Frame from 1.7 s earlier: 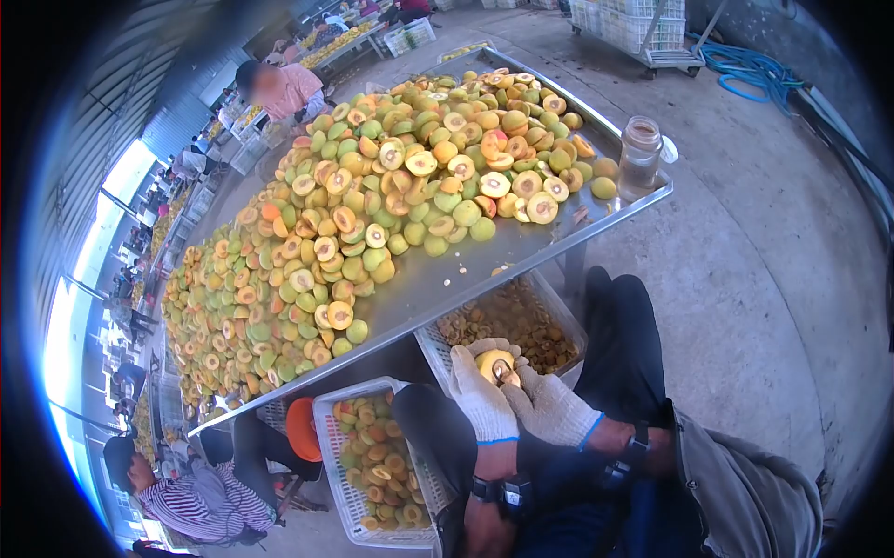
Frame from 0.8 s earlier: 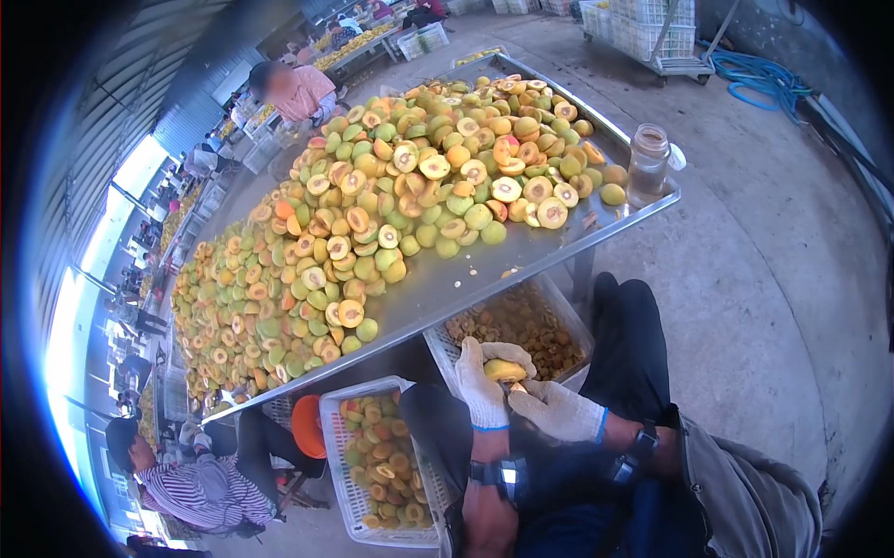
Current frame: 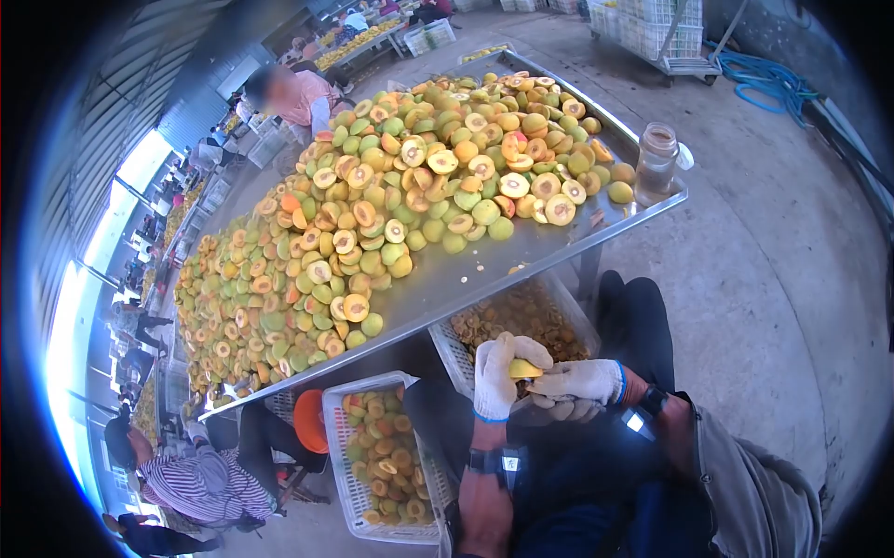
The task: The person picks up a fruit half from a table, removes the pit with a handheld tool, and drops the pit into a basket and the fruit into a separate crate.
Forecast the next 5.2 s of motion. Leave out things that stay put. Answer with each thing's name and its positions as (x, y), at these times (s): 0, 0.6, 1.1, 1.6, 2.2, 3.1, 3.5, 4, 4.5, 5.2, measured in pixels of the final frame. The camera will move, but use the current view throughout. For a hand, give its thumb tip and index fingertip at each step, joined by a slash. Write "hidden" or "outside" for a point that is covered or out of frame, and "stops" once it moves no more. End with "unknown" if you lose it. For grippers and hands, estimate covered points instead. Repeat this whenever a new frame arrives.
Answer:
metal pitting tool: (527, 385) (538, 368) (527, 355) (519, 364) (525, 360) (514, 366) (515, 346) (524, 348) (520, 354) (510, 342)
yellow peach half: (522, 370) (514, 349) (509, 348) (508, 353) (510, 355) (485, 367) (399, 381) hidden hidden hidden
yellow-orange peach half: (355, 307) (355, 307) (355, 307) (355, 307) (355, 307) (355, 307) (355, 307) (355, 307) (343, 303) (472, 336)
left hand: (501, 332)/(536, 362) (479, 330)/(512, 331) (473, 335)/(501, 322) (470, 336)/(501, 330) (477, 337)/(505, 332) (459, 352)/(482, 343) (388, 377)/(395, 368) (336, 331)/(328, 333) (372, 306)/(350, 304) (471, 337)/(470, 313)
right hand: (532, 387)/(552, 407) (549, 365)/(561, 394) (529, 365)/(535, 373) (519, 375)/(533, 369) (531, 369)/(541, 360) (512, 377)/(511, 359) (516, 359)/(519, 345) (523, 358)/(529, 356) (515, 366)/(524, 355) (513, 351)/(522, 367)

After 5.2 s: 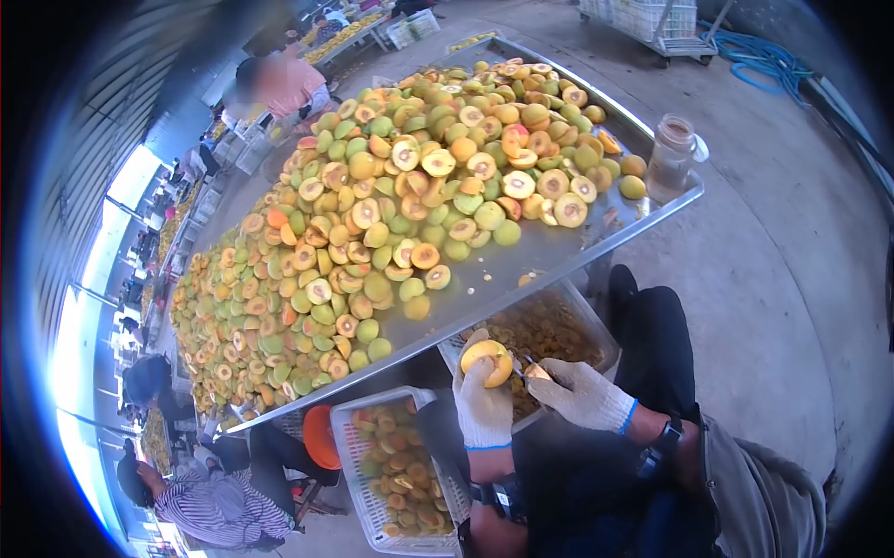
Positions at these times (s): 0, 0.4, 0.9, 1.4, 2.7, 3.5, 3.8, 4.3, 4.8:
metal pitting tool: (529, 370) (561, 353) (557, 387) (552, 373) (550, 399) (542, 384) (550, 364) (543, 366) (549, 373)
yellow-orange peach half: (486, 363) (533, 365) (537, 369) (532, 372) (540, 382) (507, 373) hidden hidden hidden
yellow peach half: (416, 307) (416, 307) (416, 307) (416, 307) (416, 307) (416, 307) (416, 307) (415, 302) (432, 327)
left hand: (486, 363)/(482, 335) (520, 363)/(525, 341) (512, 360)/(530, 334) (500, 358)/(526, 340) (505, 360)/(549, 362) (478, 359)/(503, 351) (353, 428)/(356, 421) (428, 303)/(398, 299) (408, 320)/(422, 309)
right hand: (533, 381)/(543, 395) (554, 365)/(555, 337) (552, 399)/(557, 380) (551, 387)/(553, 380) (542, 413)/(558, 436) (554, 395)/(576, 423) (554, 356)/(570, 399) (550, 367)/(555, 400) (552, 377)/(555, 401)

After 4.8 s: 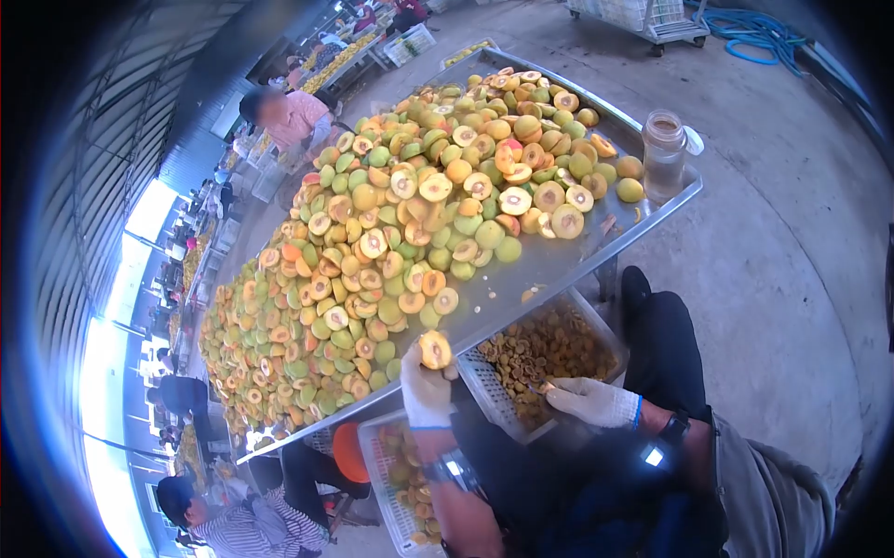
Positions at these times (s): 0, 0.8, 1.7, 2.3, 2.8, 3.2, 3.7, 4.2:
metal pitting tool: (548, 388) (520, 389) (525, 414) (544, 413) (553, 366) (556, 362) (551, 377) (556, 375)
yellow peach half: (434, 350) (502, 393) (513, 412) (515, 403) hidden hidden hidden hidden
pale green peach half: (446, 300) (446, 300) (446, 300) (446, 300) (446, 300) (446, 300) (460, 294) (526, 355)
left hand: (413, 344)/(427, 332) (469, 375)/(503, 355) (475, 387)/(521, 384) (488, 371)/(520, 372) (365, 439)/(354, 433) (429, 312)/(414, 309) (469, 296)/(452, 290) (502, 358)/(523, 339)
right hand: (550, 391)/(555, 414) (521, 404)/(524, 394) (521, 423)/(549, 448) (554, 409)/(571, 433) (561, 360)/(564, 396) (560, 364)/(568, 393) (551, 381)/(561, 401) (557, 389)/(551, 396)

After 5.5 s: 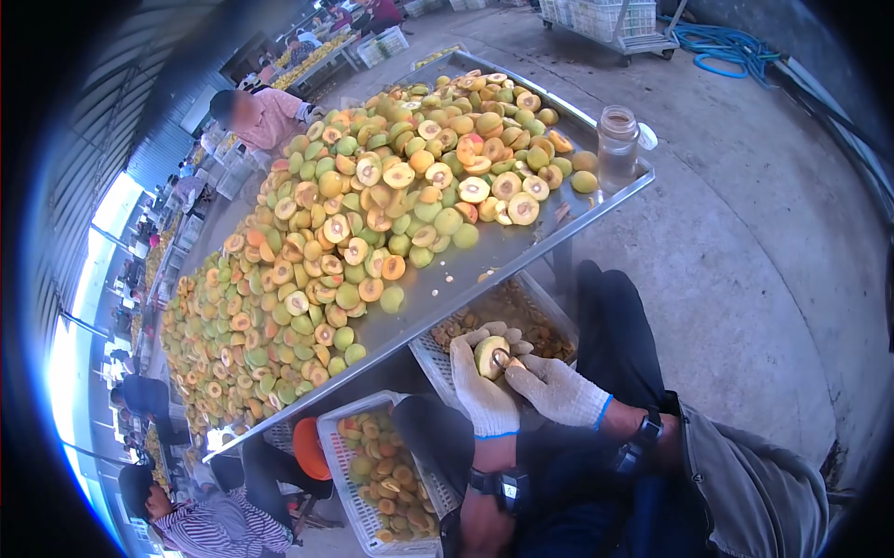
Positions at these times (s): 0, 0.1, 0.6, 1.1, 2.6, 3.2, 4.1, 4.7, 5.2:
metal pitting tool: (507, 361) (505, 363) (493, 375) (495, 381) (504, 389) (510, 382) (508, 369) (498, 343) (489, 360)
pale green peach half: (490, 356) (488, 359) (480, 366) (481, 371) (498, 378) (499, 372) (496, 361) (420, 388) hidden
left hand: (463, 339)/(487, 337) (457, 342)/(481, 337) (444, 350)/(478, 342) (447, 353)/(487, 354) (466, 341)/(511, 366) (471, 342)/(510, 360) (474, 339)/(500, 344) (427, 377)/(426, 362) (351, 383)/(354, 381)
right hand: (511, 374)/(511, 382) (508, 377)/(507, 384) (496, 385)/(505, 380) (495, 389)/(506, 402) (509, 390)/(535, 414) (503, 388)/(521, 408) (506, 376)/(516, 370) (499, 339)/(509, 375) (489, 360)/(501, 378)

